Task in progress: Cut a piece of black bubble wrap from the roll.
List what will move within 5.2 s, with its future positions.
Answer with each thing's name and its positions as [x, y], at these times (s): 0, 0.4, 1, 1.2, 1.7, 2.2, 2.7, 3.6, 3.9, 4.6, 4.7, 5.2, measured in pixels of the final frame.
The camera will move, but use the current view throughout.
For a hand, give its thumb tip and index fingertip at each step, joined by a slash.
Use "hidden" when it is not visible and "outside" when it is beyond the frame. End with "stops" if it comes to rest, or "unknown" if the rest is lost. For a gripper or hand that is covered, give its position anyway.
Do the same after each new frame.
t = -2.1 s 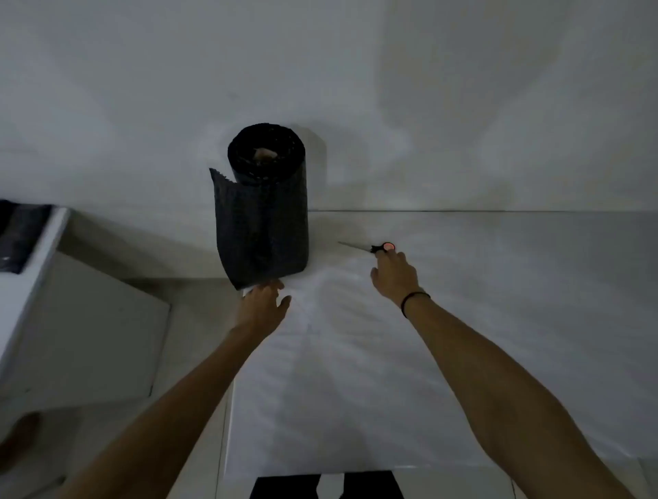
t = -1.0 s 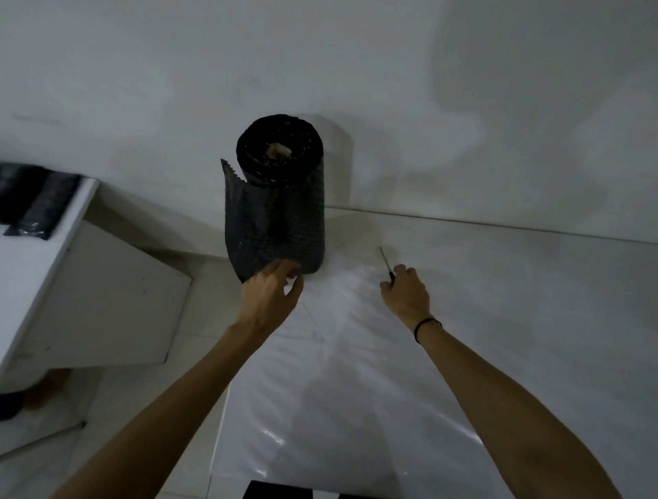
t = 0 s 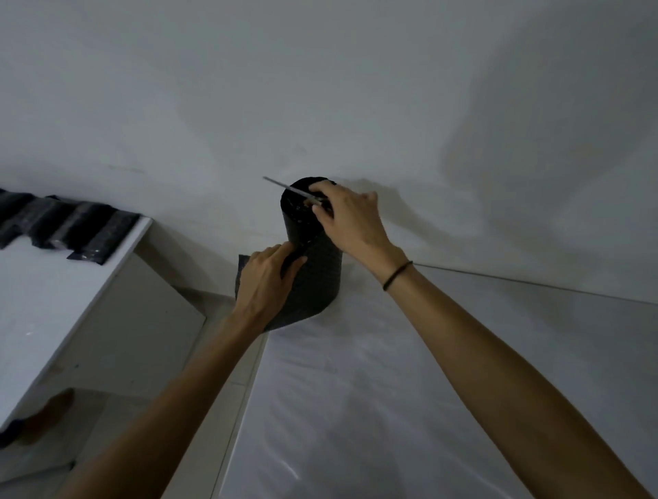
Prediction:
black bubble wrap roll: [314, 250] [312, 247] [307, 253] [308, 254] [298, 258] [302, 256] [305, 252] [302, 249] [298, 247] [295, 236] [291, 237] [288, 238]
black and orange scissors: [311, 198] [311, 210] [298, 227] [298, 220] [285, 219] [293, 219] [290, 218] [282, 216] [275, 214] [300, 278] [313, 319] [304, 343]
left hand: [301, 256]/[296, 258] [267, 282]/[259, 291] [237, 329]/[232, 335] [227, 330]/[222, 337] [158, 336]/[158, 332] [253, 267]/[256, 266] [189, 293]/[185, 300] [210, 275]/[204, 283] [165, 289]/[157, 298] [222, 276]/[221, 281] [220, 275]/[221, 279] [228, 262]/[228, 269]
right hand: [316, 205]/[313, 192] [309, 218]/[315, 212] [303, 228]/[299, 213] [306, 220]/[307, 216] [305, 228]/[291, 219] [295, 223]/[292, 211] [290, 220]/[298, 216] [282, 218]/[291, 211] [275, 215]/[284, 209] [291, 285]/[290, 298] [296, 318]/[296, 328] [277, 351]/[288, 352]

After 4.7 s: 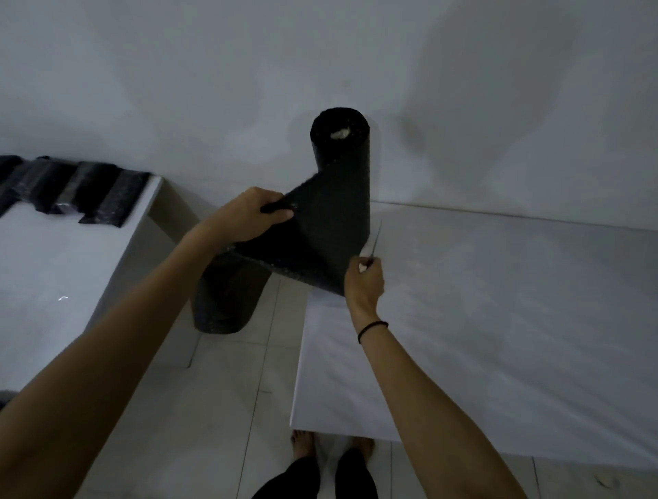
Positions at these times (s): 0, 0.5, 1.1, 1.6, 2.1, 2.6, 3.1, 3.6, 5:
black bubble wrap roll: [342, 177] [343, 177] [355, 172] [364, 167] [376, 159] [376, 162] [377, 164] [378, 166] [363, 171]
black and orange scissors: [370, 257] [360, 282] [361, 265] [389, 255] [413, 235] [416, 250] [405, 291] [410, 293] [380, 262]
left hand: [289, 213]/[286, 219] [300, 197]/[298, 205] [322, 134]/[317, 134] [346, 202]/[360, 182] [355, 184]/[375, 155] [369, 223]/[375, 218] [355, 215]/[361, 208] [361, 214]/[366, 206] [354, 251]/[348, 252]
right hand: [354, 257]/[354, 267] [335, 291]/[346, 291] [350, 263]/[355, 270] [373, 251]/[373, 259] [390, 237]/[390, 238] [416, 251]/[396, 244] [407, 312]/[391, 297] [416, 311]/[393, 300] [383, 284]/[366, 275]

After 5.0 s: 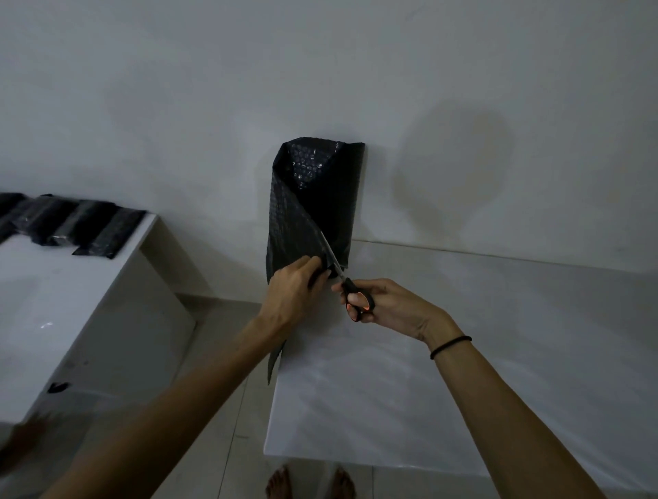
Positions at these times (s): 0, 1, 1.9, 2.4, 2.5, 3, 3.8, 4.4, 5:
black bubble wrap roll: [331, 208] [317, 215] [313, 218] [310, 219] [309, 219] [308, 217] [304, 214] [301, 215] [296, 216]
black and orange scissors: [344, 280] [320, 292] [288, 298] [281, 293] [280, 289] [273, 282] [251, 282] [242, 275] [231, 272]
left hand: [324, 272]/[319, 274] [296, 291]/[298, 283] [267, 297]/[269, 290] [270, 302]/[270, 288] [268, 303]/[270, 291] [260, 304]/[267, 295] [245, 310]/[249, 298] [242, 316]/[247, 304] [234, 328]/[240, 315]
right hand: [347, 298]/[334, 292] [323, 307]/[317, 307] [286, 303]/[284, 321] [272, 298]/[274, 313] [270, 294]/[273, 311] [261, 288]/[266, 303] [242, 290]/[244, 305] [231, 284]/[234, 291] [217, 279]/[223, 290]

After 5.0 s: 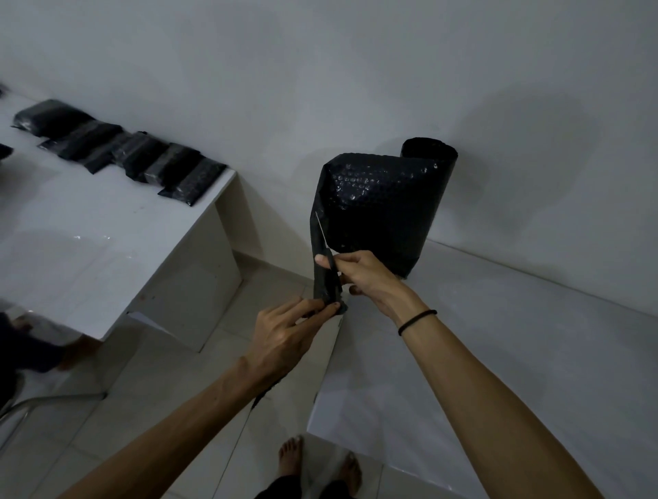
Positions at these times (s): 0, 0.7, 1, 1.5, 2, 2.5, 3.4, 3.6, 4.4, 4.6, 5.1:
black bubble wrap roll: [415, 209] [415, 208] [422, 204] [420, 207] [418, 207] [419, 205] [423, 201] [422, 201] [422, 196] [421, 197] [416, 204]
black and orange scissors: [329, 252] [322, 246] [332, 240] [355, 244] [344, 246] [346, 240] [355, 212] [356, 203] [344, 179] [339, 173] [349, 192]
left hand: [323, 311]/[334, 300] [316, 301]/[304, 287] [327, 236]/[321, 231] [347, 244]/[346, 253] [334, 258]/[339, 265] [337, 253]/[340, 264] [345, 261]/[342, 266] [344, 261]/[343, 268] [330, 260]/[327, 269] [324, 259]/[322, 267] [328, 239]/[325, 246]
right hand: [316, 257]/[315, 268] [312, 256]/[311, 260] [322, 254]/[318, 251] [344, 257]/[341, 260] [330, 259]/[343, 257] [334, 255]/[341, 255] [341, 225]/[349, 223] [341, 215]/[349, 215] [332, 185]/[337, 190] [326, 179]/[333, 184] [341, 210]/[349, 205]

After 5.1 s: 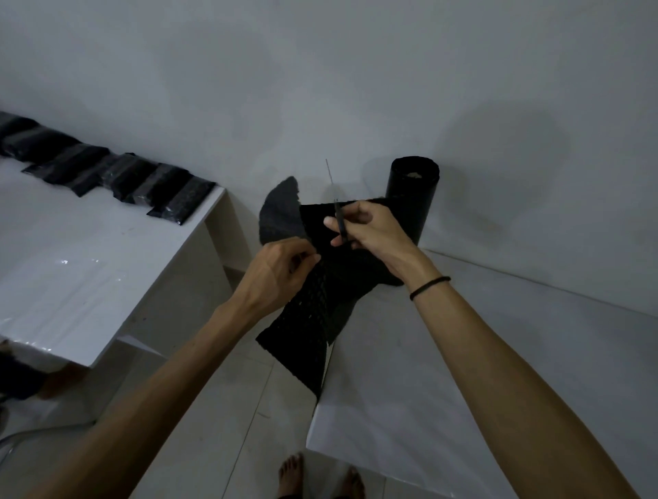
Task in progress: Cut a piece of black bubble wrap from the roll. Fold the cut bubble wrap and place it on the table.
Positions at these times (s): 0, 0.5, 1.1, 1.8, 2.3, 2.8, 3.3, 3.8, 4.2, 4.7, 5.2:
black and orange scissors: [337, 208] [433, 321] [432, 327] stops
cut sheet of black bubble wrap: [296, 298] [358, 268] [412, 301] [480, 329] [650, 390] outside outside [583, 426] [560, 409] [554, 399] [559, 398]
left hand: [319, 254]/[316, 261] [417, 265]/[414, 271] [456, 268]/[451, 272] [496, 230]/[476, 208] [636, 254]/[620, 254] outside [601, 385]/[597, 393] [531, 368]/[522, 375] [520, 337]/[512, 340] [507, 342]/[499, 331] [507, 369]/[483, 344]
right hand: [330, 225]/[338, 220] [431, 337]/[447, 342] [440, 345]/[442, 335] [547, 294]/[554, 306] outside outside outside [630, 470]/[627, 459] [610, 408]/[607, 410] [598, 385]/[596, 377] [566, 414]/[565, 387]

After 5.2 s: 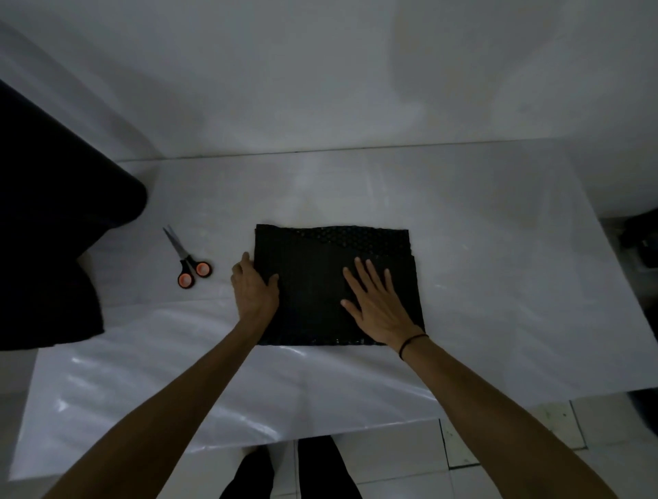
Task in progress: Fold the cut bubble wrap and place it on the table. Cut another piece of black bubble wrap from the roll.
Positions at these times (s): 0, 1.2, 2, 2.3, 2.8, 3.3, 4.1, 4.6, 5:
black bubble wrap roll: [53, 170] [53, 170] [53, 170] [53, 170] [53, 170] [53, 170] [53, 170] [35, 146] [54, 152]
cut sheet of black bubble wrap: [335, 286] [392, 277] [482, 196] [481, 199] [487, 180] [487, 180] [487, 180] [487, 180] hidden
left hand: [277, 275]/[247, 257] [351, 263]/[346, 250] [471, 184]/[445, 166] [494, 210]/[460, 182] [450, 234]/[424, 212] [291, 308]/[278, 292] outside outside outside
right hand: [345, 300]/[350, 268] [486, 281]/[492, 290] [536, 209]/[556, 191] [534, 213]/[551, 195] [508, 228]/[518, 212] [348, 279]/[351, 265] outside outside outside

